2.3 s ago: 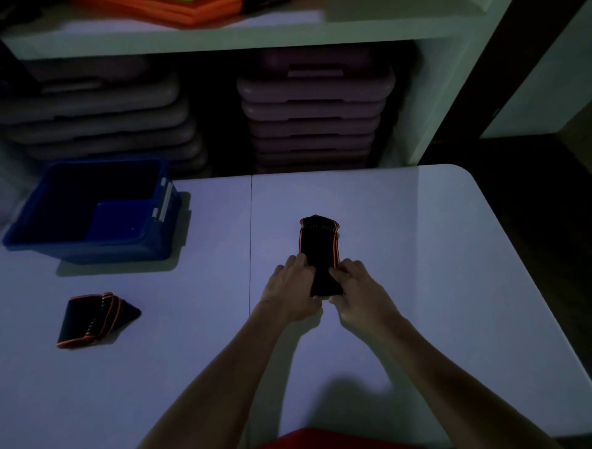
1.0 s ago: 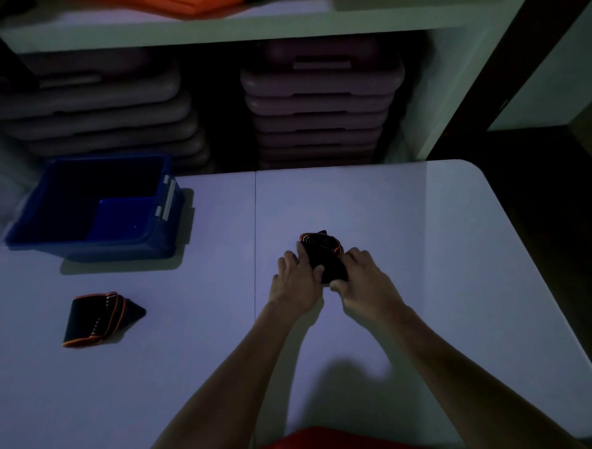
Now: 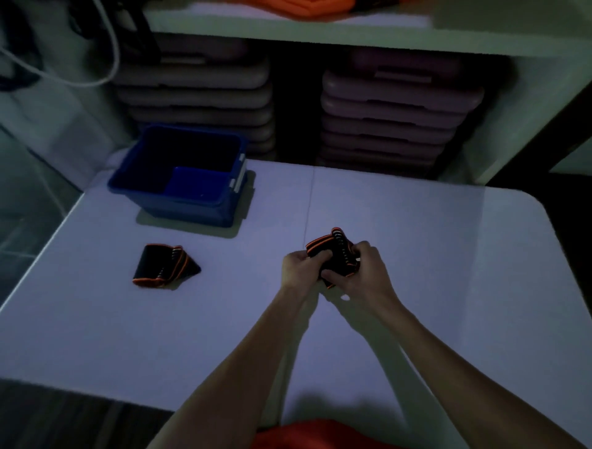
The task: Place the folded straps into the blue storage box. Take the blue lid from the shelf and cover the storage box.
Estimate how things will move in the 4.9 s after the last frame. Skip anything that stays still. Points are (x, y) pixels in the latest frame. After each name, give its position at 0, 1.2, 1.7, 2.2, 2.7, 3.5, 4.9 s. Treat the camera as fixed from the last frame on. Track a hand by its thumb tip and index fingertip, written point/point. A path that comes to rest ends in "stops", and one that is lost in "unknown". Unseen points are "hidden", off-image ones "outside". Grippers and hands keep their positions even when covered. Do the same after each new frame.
black strap with orange trim: (334, 256) (211, 200) (201, 191) (201, 191) hidden hidden hidden
black strap with orange trim: (164, 266) (164, 266) (164, 266) (158, 263) (147, 158) (177, 188) hidden
left hand: (329, 256)/(325, 262) (206, 195)/(202, 192) (191, 170)/(189, 164) (153, 257)/(147, 261) (150, 153)/(132, 152) (168, 186)/(168, 186) unknown
right hand: (327, 276)/(349, 259) (202, 190)/(203, 195) (186, 186)/(190, 186) (165, 261)/(176, 260) (154, 167)/(169, 151) (182, 181)/(181, 185) unknown

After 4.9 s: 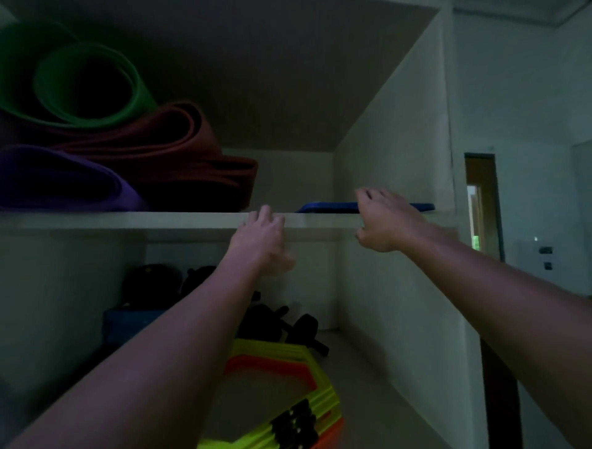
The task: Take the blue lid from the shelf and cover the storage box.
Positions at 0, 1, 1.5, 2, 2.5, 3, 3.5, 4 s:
blue lid with black handle: (364, 207) (361, 222) (191, 439) outside outside outside outside outside
left hand: (291, 257)/(282, 216) (258, 242)/(261, 236) (121, 387)/(132, 388) outside outside outside outside outside
right hand: (361, 227)/(357, 195) (365, 244)/(356, 221) outside outside outside outside outside outside

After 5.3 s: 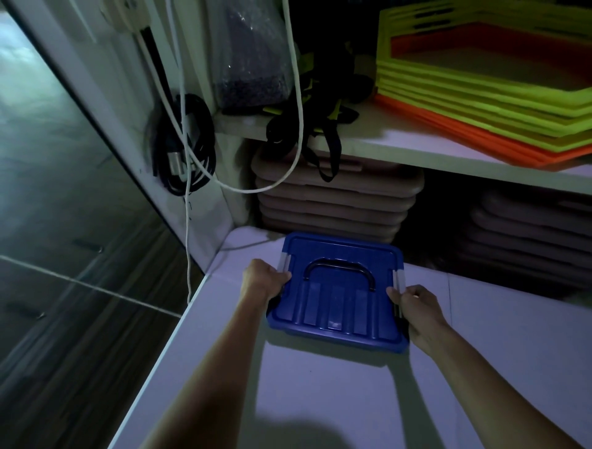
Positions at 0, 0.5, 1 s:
blue storage box: (338, 305) (418, 304) (482, 315)
blue lid with black handle: (339, 291) (403, 285) (448, 291)
left hand: (288, 274)/(274, 281) (342, 268)/(338, 276) (390, 281)/(378, 274)
right hand: (388, 291)/(402, 297) (470, 310)/(461, 300) (514, 314)/(521, 296)

